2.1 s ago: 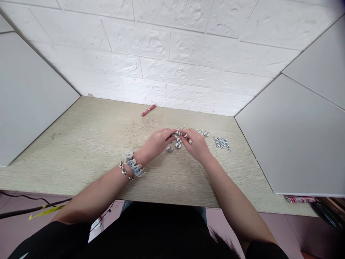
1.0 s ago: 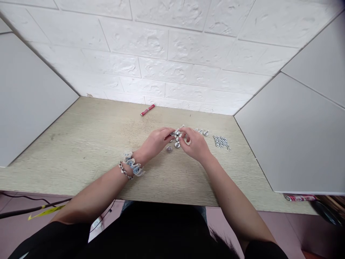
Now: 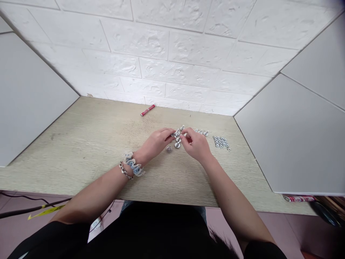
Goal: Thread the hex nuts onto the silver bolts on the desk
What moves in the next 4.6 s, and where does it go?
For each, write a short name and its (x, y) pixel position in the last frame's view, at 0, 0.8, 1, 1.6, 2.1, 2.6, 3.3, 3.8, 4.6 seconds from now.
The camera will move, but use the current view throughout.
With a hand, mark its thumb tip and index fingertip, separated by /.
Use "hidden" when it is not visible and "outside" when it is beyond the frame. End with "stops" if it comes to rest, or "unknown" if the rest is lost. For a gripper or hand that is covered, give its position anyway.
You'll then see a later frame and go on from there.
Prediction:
right hand: (181, 137)/(181, 137) (178, 140)/(176, 134) (182, 134)/(184, 145) (177, 139)/(176, 137) stops

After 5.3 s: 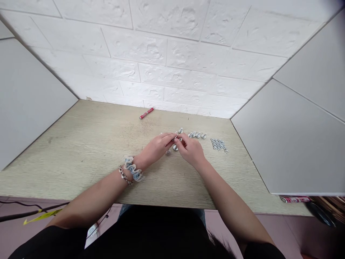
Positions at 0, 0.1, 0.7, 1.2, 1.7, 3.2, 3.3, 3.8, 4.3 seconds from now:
silver bolt: (176, 138) (177, 139) (178, 139) (176, 138) (177, 138) (174, 138) (174, 138) (164, 133) (156, 128)
small hex nut: hidden (176, 139) (176, 138) (175, 138) (175, 138) hidden hidden hidden (156, 128)
left hand: (175, 143)/(179, 136) (175, 142)/(179, 136) (175, 142)/(178, 136) (175, 143)/(179, 132) (171, 134)/(171, 142) (173, 137)/(171, 147) (172, 136)/(172, 143) (175, 146)/(182, 137) (162, 127)/(163, 127)

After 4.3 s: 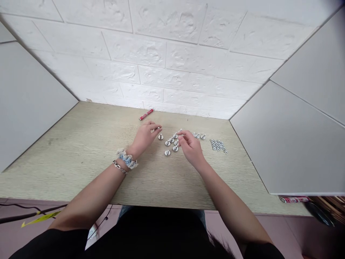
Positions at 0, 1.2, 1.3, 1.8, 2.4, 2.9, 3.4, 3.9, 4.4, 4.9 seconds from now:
silver bolt: (161, 137) (160, 136) (160, 136) (161, 127) (163, 127) (168, 133) (173, 137) stops
small hex nut: hidden hidden hidden hidden hidden (206, 126) (175, 137) stops
left hand: (162, 128)/(162, 128) (161, 136)/(160, 136) (161, 136)/(160, 137) (164, 129)/(162, 127) (166, 130)/(164, 127) (172, 136)/(171, 132) (173, 141)/(175, 137) (174, 140)/(174, 138) (173, 141)/(175, 139) (173, 143)/(176, 140)
right hand: (179, 138)/(176, 136) (173, 145)/(171, 139) (173, 144)/(172, 139) (211, 133)/(208, 137) (212, 141)/(212, 142) (204, 126)/(205, 124) (177, 142)/(173, 139) (177, 141)/(172, 138) (178, 141)/(172, 138) (175, 142)/(177, 143)

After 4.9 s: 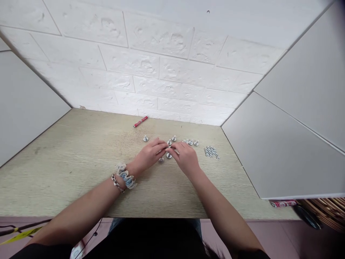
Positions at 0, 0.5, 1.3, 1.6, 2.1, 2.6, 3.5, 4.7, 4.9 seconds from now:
right hand: (168, 149)/(171, 151) (171, 149)/(169, 146) (169, 149)/(167, 144) (169, 150)/(166, 146) (171, 148)/(171, 149) (169, 148)/(170, 151) (170, 148)/(174, 157) (169, 151)/(167, 148) (168, 150)/(171, 158)

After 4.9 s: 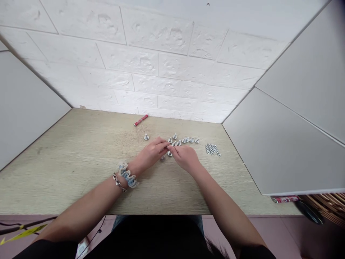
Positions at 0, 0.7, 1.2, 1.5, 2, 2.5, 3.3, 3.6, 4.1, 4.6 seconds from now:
left hand: (168, 150)/(172, 146) (168, 149)/(171, 144) (167, 149)/(171, 144) (167, 148)/(170, 144) (167, 146)/(168, 139) (162, 136)/(164, 145) (165, 140)/(162, 150) (167, 142)/(164, 151) (171, 146)/(170, 153) (170, 145)/(169, 151)
right hand: (169, 147)/(173, 155) (169, 149)/(168, 144) (169, 149)/(171, 146) (170, 147)/(169, 144) (171, 145)/(170, 144) (171, 146)/(169, 145) (170, 147)/(168, 143) (170, 147)/(168, 143) (169, 148)/(167, 146) (166, 155)/(163, 142)

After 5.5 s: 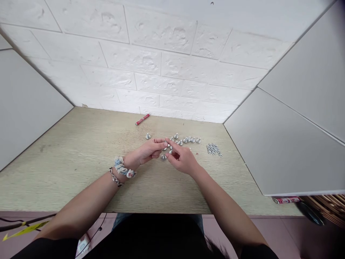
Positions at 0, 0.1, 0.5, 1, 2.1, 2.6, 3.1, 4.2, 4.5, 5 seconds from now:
silver bolt: (167, 143) (166, 143) (167, 144) (164, 136) (167, 143) (157, 134) (152, 135) hidden hidden (151, 139)
silver bolt: (164, 158) (164, 158) (164, 158) (164, 158) (164, 158) (164, 158) (164, 158) (164, 157) (169, 144) (170, 145)
small hex nut: hidden (167, 143) (168, 144) (165, 136) hidden (157, 134) (152, 135) hidden hidden (151, 139)
left hand: (169, 145)/(169, 147) (168, 142)/(168, 147) (169, 144)/(165, 150) (164, 135)/(166, 140) (170, 144)/(170, 148) (160, 137)/(160, 130) (154, 136)/(153, 133) (155, 137)/(156, 130) (170, 146)/(170, 140) (173, 150)/(173, 149)
right hand: (167, 155)/(164, 140) (170, 152)/(167, 151) (171, 150)/(168, 144) (167, 156)/(164, 148) (165, 157)/(164, 139) (166, 155)/(163, 147) (169, 153)/(166, 144) (166, 155)/(166, 157) (171, 146)/(171, 146) (173, 145)/(172, 143)

